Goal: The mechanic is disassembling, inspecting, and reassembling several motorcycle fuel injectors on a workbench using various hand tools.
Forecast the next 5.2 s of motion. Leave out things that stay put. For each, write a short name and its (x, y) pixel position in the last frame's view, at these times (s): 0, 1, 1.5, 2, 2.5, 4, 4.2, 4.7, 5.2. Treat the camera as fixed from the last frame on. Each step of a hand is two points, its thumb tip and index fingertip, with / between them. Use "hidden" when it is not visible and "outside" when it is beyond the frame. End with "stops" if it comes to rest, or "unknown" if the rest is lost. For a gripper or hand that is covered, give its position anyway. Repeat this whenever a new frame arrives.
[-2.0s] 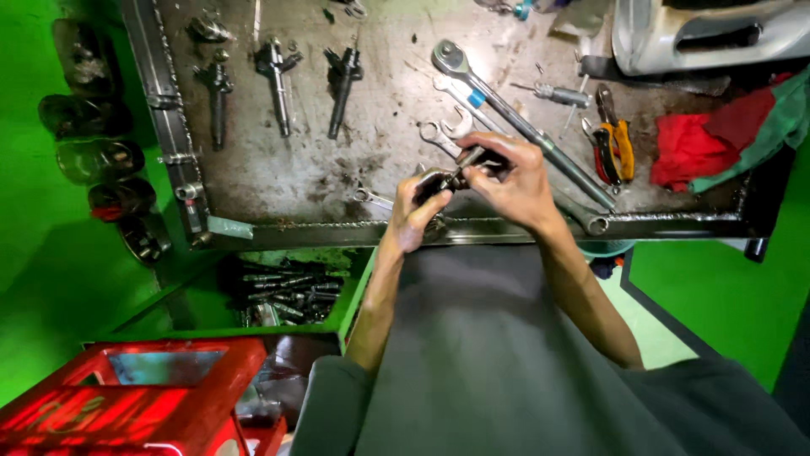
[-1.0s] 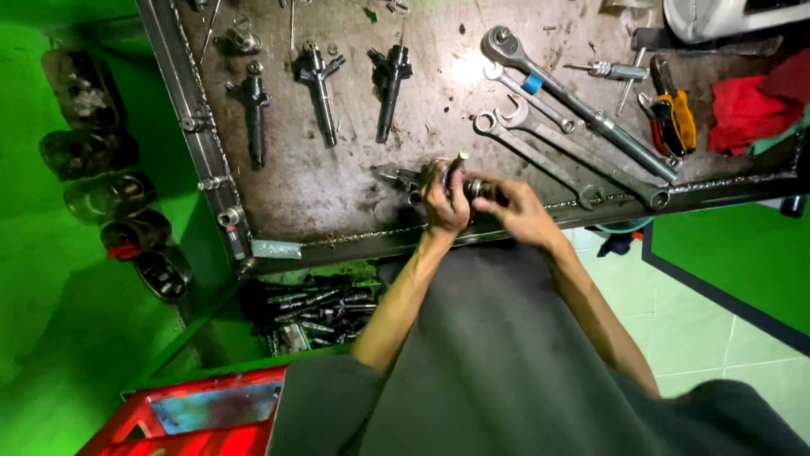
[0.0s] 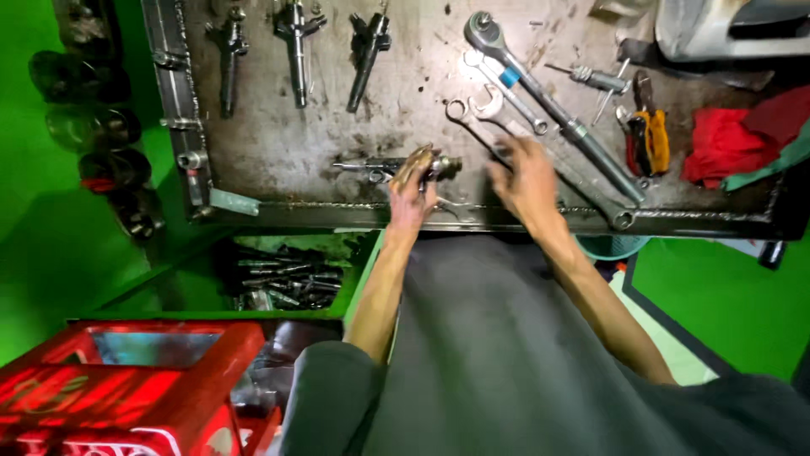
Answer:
fuel injector with solenoid head: (402, 166) (375, 171) (379, 172) (373, 183) (372, 178) (383, 181) (378, 175) (375, 180) (381, 184)
medium silver combination wrench: (496, 149) (459, 150) (499, 191) (501, 193) (490, 187) (515, 199) (469, 199) (471, 198) (493, 194)
left hand: (435, 167)/(435, 158) (415, 173)/(413, 163) (415, 174)/(415, 162) (419, 177)/(417, 163) (412, 176)/(406, 156) (422, 184)/(417, 176) (421, 182)/(415, 175) (417, 173)/(409, 165) (427, 174)/(414, 171)
right hand: (488, 166)/(497, 142) (456, 191)/(473, 182) (512, 215)/(512, 189) (504, 223)/(499, 202) (492, 215)/(504, 181) (507, 230)/(507, 233) (485, 215)/(476, 203) (489, 221)/(479, 196) (503, 226)/(506, 227)

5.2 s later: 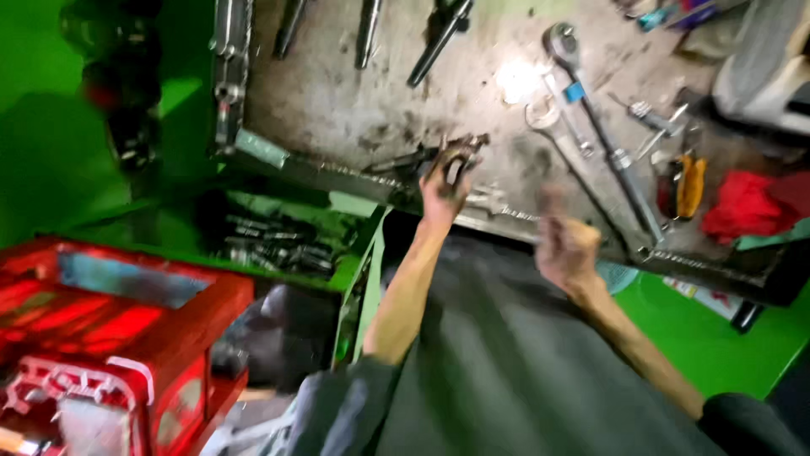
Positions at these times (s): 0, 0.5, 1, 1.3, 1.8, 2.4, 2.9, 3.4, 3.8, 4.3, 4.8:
fuel injector with solenoid head: (433, 155) (439, 154) (432, 137) (435, 133) (430, 128) (426, 135) (425, 134) (426, 127) (463, 118) (484, 132) (462, 124)
medium silver combination wrench: (547, 190) (582, 193) (569, 187) (536, 172) (548, 173) (487, 139) (489, 136) (418, 78) (484, 9) (538, 17) (508, 109)
small metal threaded pin: hidden hidden hidden hidden hidden hidden hidden hidden hidden (509, 83) (500, 64)
left hand: (483, 156)/(471, 150) (475, 159)/(459, 153) (465, 138)/(463, 133) (466, 138)/(465, 129) (452, 119)/(446, 112) (451, 127)/(443, 123) (462, 131)/(446, 139) (441, 138)/(437, 105) (462, 144)/(457, 86) (509, 149)/(501, 96) (480, 91)/(469, 111)
right hand: (543, 225)/(544, 227) (577, 229)/(576, 236) (555, 224)/(568, 197) (536, 197)/(552, 212) (550, 199)/(552, 168) (508, 172)/(493, 149) (505, 170)/(495, 146) (436, 121)/(444, 111) (466, 59)/(496, 72) (556, 39)/(544, 54) (524, 145)/(526, 117)

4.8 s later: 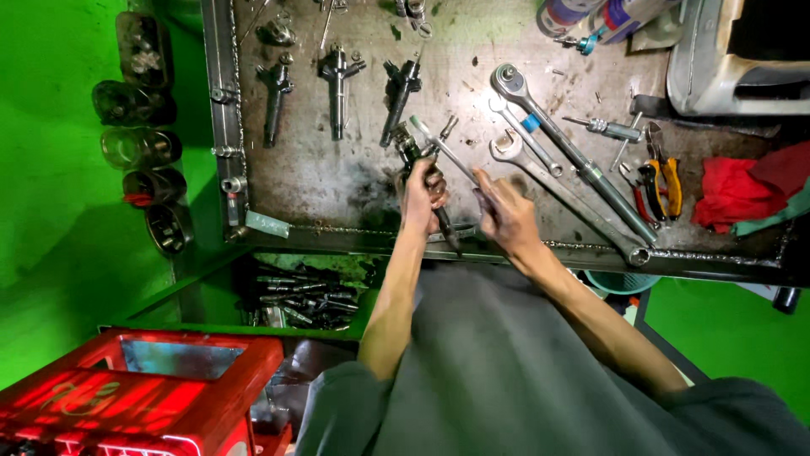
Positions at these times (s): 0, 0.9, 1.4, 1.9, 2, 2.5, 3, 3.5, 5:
fuel injector with solenoid head: (428, 185) (433, 196) (428, 191) (429, 194) (429, 191) (435, 197) (435, 191) (410, 198) (437, 157)
medium silver combination wrench: (461, 167) (470, 171) (461, 162) (457, 174) (456, 155) (447, 162) (454, 149) (482, 135) (500, 175)
small metal threaded pin: (448, 129) hidden hidden (451, 140) (449, 140) (453, 146) hidden hidden hidden
left hand: (437, 155)/(431, 173) (428, 160)/(435, 161) (418, 156)/(423, 175) (416, 158)/(430, 174) (415, 156)/(430, 171) (418, 162)/(431, 176) (415, 159)/(436, 176) (391, 166)/(402, 196) (435, 106)/(456, 126)
right hand: (484, 194)/(477, 172) (484, 201)/(473, 171) (477, 197)/(471, 170) (460, 195)/(467, 178) (464, 183)/(472, 174) (474, 201)/(476, 196) (476, 189)/(471, 163) (489, 166)/(498, 172) (424, 173)/(436, 173)

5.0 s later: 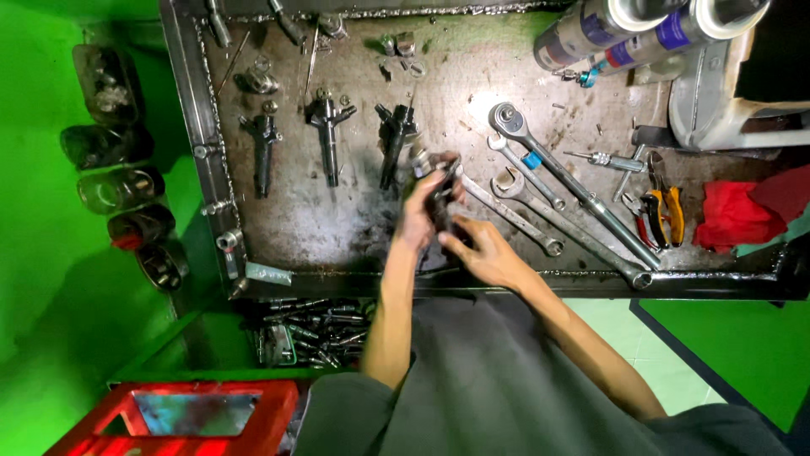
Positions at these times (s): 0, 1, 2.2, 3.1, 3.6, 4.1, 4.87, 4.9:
fuel injector with solenoid head: (438, 200) (450, 102) stops
dark fuel injector body: (395, 144) (378, 190) (316, 289) (348, 240) (351, 215) (362, 212) (389, 238) (390, 240)
small metal threaded pin: hidden hidden hidden (375, 190) (376, 198) (385, 199) (425, 241) (425, 244)
left hand: (437, 171)/(461, 186) (384, 172)/(388, 176) (332, 285)/(326, 275) (359, 227)/(360, 230) (369, 208)/(370, 197) (373, 214)/(371, 198) (402, 243)/(408, 232) (404, 244)/(411, 233)
right hand: (430, 236)/(442, 233) (441, 232)/(440, 211) (341, 177)/(331, 170) (376, 195)/(371, 185) (375, 203)/(375, 192) (379, 210)/(376, 191) (428, 259)/(422, 238) (430, 260)/(423, 240)

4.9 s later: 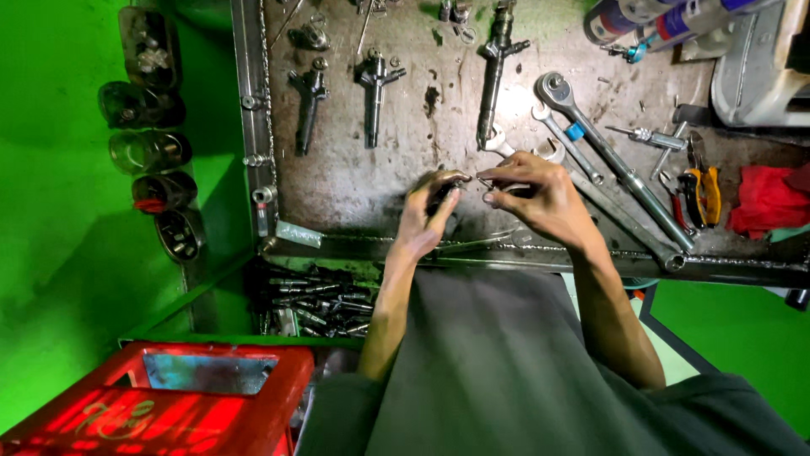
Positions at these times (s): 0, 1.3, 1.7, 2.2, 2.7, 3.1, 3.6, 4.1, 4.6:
dark fuel injector body: (440, 191) (458, 201) (458, 200) (459, 196) (444, 200) (440, 206) (425, 222) (421, 237) (420, 234)
small metal threaded pin: (486, 184) (495, 208) (499, 209) (501, 206) (489, 202) (486, 205) (466, 220) hidden hidden
left hand: (456, 195)/(462, 185) (491, 212)/(487, 200) (493, 213)/(493, 206) (493, 213)/(496, 201) (476, 212)/(478, 204) (471, 217)/(474, 208) (453, 229)/(456, 218) (448, 229)/(443, 222) (455, 238)/(449, 229)
right hand: (489, 201)/(485, 179) (501, 210)/(499, 202) (511, 210)/(509, 205) (512, 212)/(510, 205) (492, 213)/(492, 199) (485, 216)/(485, 201) (466, 230)/(468, 217) (446, 237)/(445, 229) (481, 214)/(486, 199)

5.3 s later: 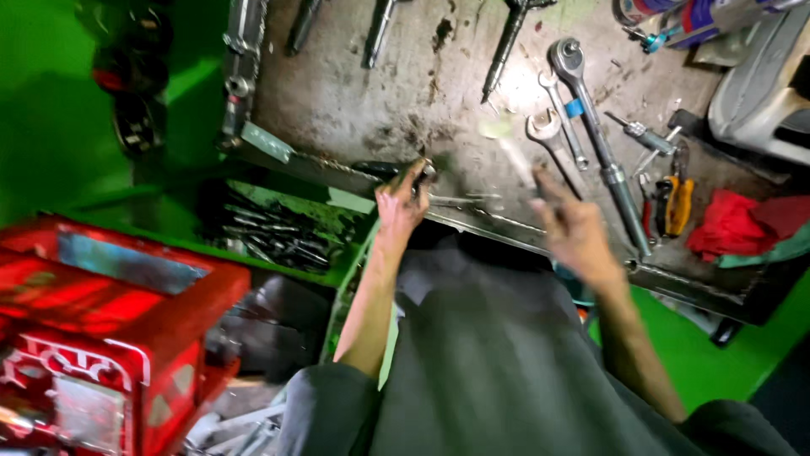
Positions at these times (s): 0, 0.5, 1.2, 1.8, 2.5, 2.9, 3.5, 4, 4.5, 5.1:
dark fuel injector body: (396, 172) (388, 174) (389, 173) (389, 180) (387, 172) (393, 179) (392, 168) (391, 177) (404, 155) (430, 125)
medium silver combination wrench: (529, 175) (464, 211) (486, 215) (466, 208) (462, 221) (483, 218) (451, 218) (475, 165) (428, 125) (498, 89)
left hand: (430, 174)/(427, 163) (416, 187)/(420, 172) (416, 182)/(422, 168) (420, 188)/(422, 182) (418, 181)/(416, 174) (418, 184)/(420, 174) (423, 183)/(419, 177) (423, 183)/(420, 171) (427, 189)/(426, 141) (446, 118)/(439, 125)
right hand: (534, 204)/(532, 175) (482, 233)/(469, 214) (495, 233)/(488, 211) (484, 227)/(471, 211) (475, 229)/(468, 217) (493, 232)/(486, 215) (463, 228)/(450, 216) (464, 188)/(477, 146) (430, 155)/(439, 166) (501, 130)/(502, 115)

